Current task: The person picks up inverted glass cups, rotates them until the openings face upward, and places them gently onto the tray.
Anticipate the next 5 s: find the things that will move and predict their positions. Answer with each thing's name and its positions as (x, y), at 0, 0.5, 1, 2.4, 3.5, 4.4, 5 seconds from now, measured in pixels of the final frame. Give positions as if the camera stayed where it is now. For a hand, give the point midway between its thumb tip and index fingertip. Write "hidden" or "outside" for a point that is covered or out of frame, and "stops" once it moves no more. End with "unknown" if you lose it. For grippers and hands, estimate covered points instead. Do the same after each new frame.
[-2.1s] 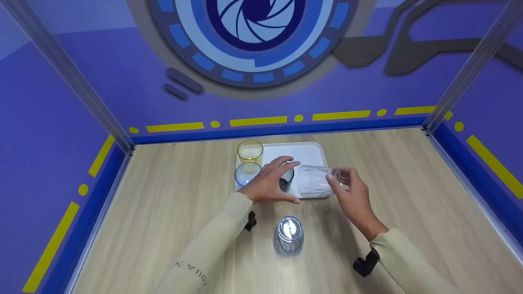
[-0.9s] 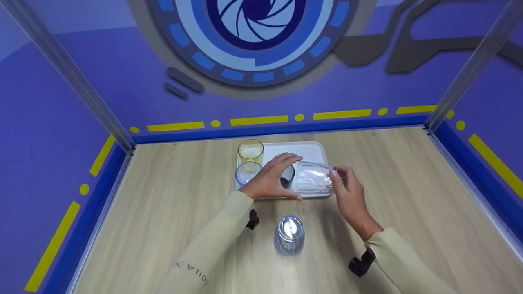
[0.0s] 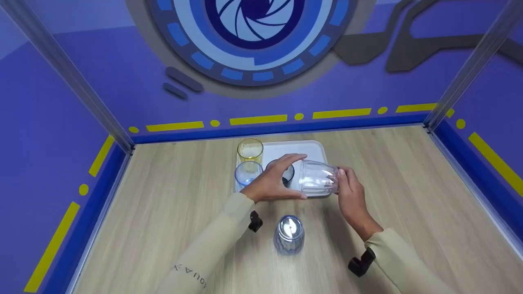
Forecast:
clear faceted glass cup: (320, 177) (321, 178) (322, 177) (315, 168) (304, 154) (296, 148) (292, 145)
left hand: (311, 179) (313, 178) (316, 178) (310, 169) (303, 155) (299, 150) (297, 147)
right hand: (340, 173) (341, 174) (342, 174) (339, 172) (332, 177) (321, 182) (312, 190)

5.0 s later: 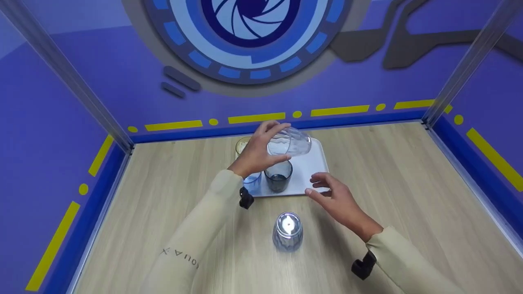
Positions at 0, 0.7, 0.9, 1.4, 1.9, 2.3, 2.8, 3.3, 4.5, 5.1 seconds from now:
clear faceted glass cup: (289, 142) (288, 141) (287, 141) (284, 140) (282, 140) (280, 140) (279, 142) stops
right hand: (310, 186) (302, 196) (300, 199) (295, 207) (291, 215) (288, 223) stops

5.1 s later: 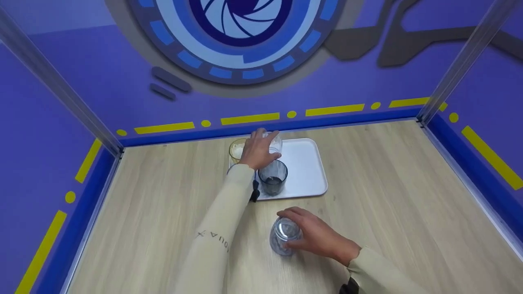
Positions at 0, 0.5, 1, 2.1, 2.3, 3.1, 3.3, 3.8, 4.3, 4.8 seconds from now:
blue-gray tinted faceted glass cup: (284, 236) (285, 235) (287, 232) (293, 225) (295, 223) (297, 219) (296, 218) (300, 214) (302, 207) (312, 199)
left hand: (283, 146) (284, 147) (284, 147) (287, 148) (288, 148) (291, 148) (293, 147) (297, 147) (296, 147) (295, 152)
right hand: (283, 232) (285, 230) (288, 225) (297, 215) (299, 213) (302, 208) (303, 207) (307, 205) (311, 199) (322, 192)

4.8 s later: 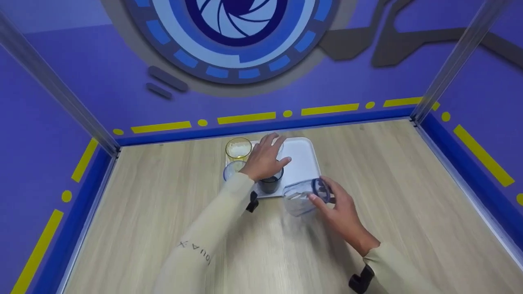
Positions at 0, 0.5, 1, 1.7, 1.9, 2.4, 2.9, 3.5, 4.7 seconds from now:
blue-gray tinted faceted glass cup: (306, 197) (309, 190) (313, 184) (313, 181) (314, 178) (313, 177) (315, 176) (316, 173) (313, 170)
left hand: (291, 151) (290, 156) (293, 159) (299, 176) (299, 178) (301, 180) (304, 179) (305, 176) (307, 173)
right hand: (317, 189) (322, 184) (327, 180) (328, 176) (329, 173) (330, 172) (333, 171) stops

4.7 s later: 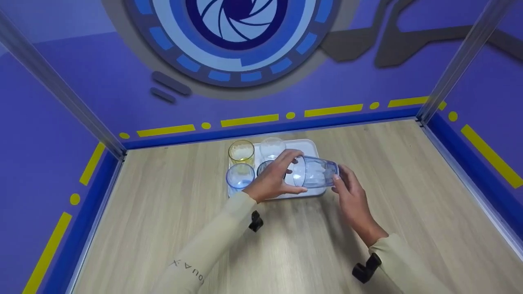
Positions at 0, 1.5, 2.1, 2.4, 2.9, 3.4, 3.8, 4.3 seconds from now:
blue-gray tinted faceted glass cup: (315, 172) (303, 161) stops
left hand: (309, 175) (309, 164) stops
right hand: (338, 173) (338, 174) (336, 175) (330, 175) (330, 175) (329, 175) stops

